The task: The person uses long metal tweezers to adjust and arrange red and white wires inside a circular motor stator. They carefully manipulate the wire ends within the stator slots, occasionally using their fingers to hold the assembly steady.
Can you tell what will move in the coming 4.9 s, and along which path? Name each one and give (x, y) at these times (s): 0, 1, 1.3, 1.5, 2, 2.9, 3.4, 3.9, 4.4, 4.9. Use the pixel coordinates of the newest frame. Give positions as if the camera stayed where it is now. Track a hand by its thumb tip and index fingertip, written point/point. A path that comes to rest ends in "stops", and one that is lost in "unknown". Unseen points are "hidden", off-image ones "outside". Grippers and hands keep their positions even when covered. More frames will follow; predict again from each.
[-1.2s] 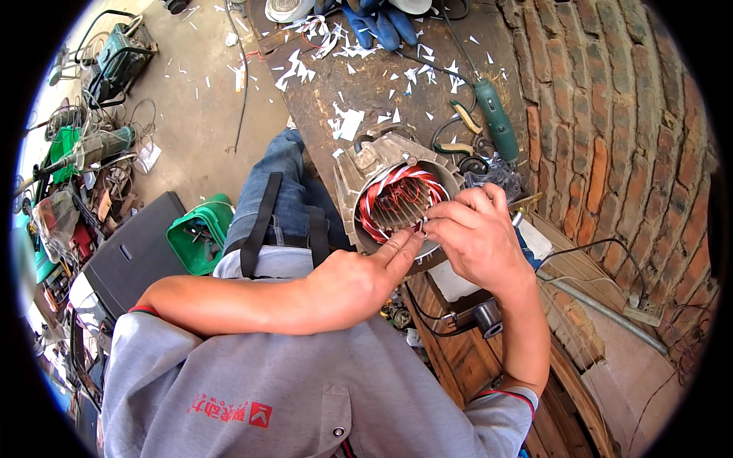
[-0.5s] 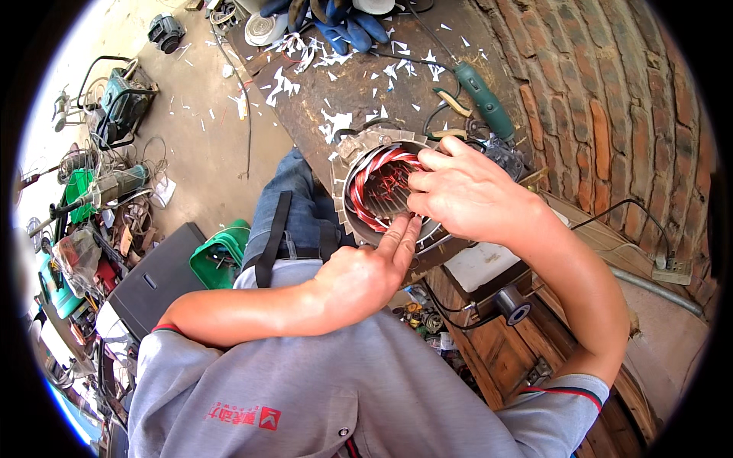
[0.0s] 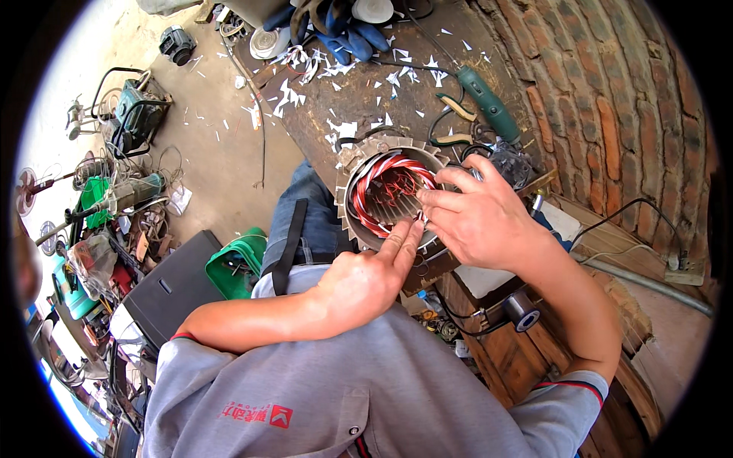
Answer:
motor stator with red and white windings: (395, 195) (393, 192) (398, 194) (399, 192) (415, 207) (411, 203) (421, 207) stops
left hand: (388, 269)/(412, 223) (387, 103)/(398, 117) (384, 129)/(394, 127) (354, 145)/(373, 132) (376, 186)/(392, 180) (369, 197)/(381, 192) (401, 175)/(410, 178) (373, 190)/(384, 191) (376, 198)/(384, 192) (383, 203)/(388, 201)
right hand: (444, 229)/(437, 215) (402, 246)/(435, 213) (425, 235)/(448, 210) (451, 215)/(455, 189) (472, 215)/(462, 200) (444, 244)/(446, 232) (386, 231)/(387, 233) (375, 218)/(387, 215) (384, 231)/(388, 230) (388, 231)/(389, 229)

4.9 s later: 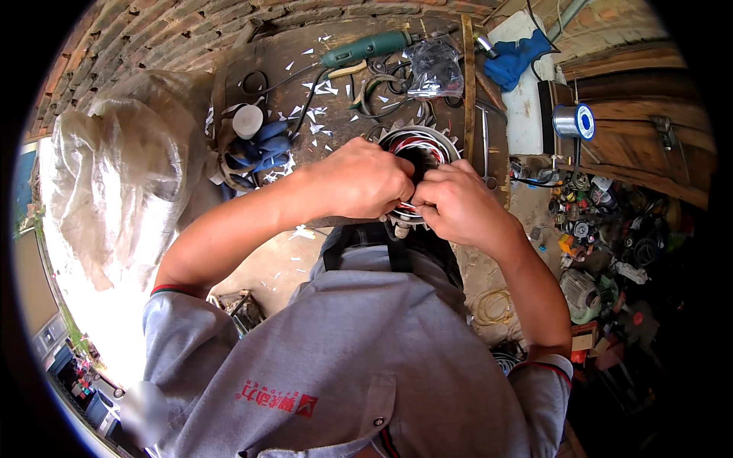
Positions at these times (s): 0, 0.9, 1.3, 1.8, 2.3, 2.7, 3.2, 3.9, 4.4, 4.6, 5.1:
long flat bamboo stick: (468, 94) (468, 94) (468, 94) (468, 94) (468, 94) (468, 94) (468, 94) (590, 162) (587, 164) (542, 91) (415, 67)
left hand: (395, 201)/(396, 195) (390, 216)/(391, 205) (388, 211)/(392, 201) (386, 199)/(393, 190) (389, 203)/(393, 200) (402, 206)/(411, 197) (418, 238)/(416, 209) (387, 233)/(371, 215) (396, 244)/(380, 232) (406, 245)/(390, 233) (425, 231)/(414, 214)
right hand: (423, 206)/(423, 204) (444, 222)/(445, 220) (441, 221)/(441, 219) (425, 202)/(423, 202) (442, 192)/(441, 193) (485, 200)/(483, 193) (468, 168)/(476, 164) (506, 192)/(509, 175) (453, 208)/(454, 199) (444, 205)/(444, 196) (436, 187)/(430, 179)

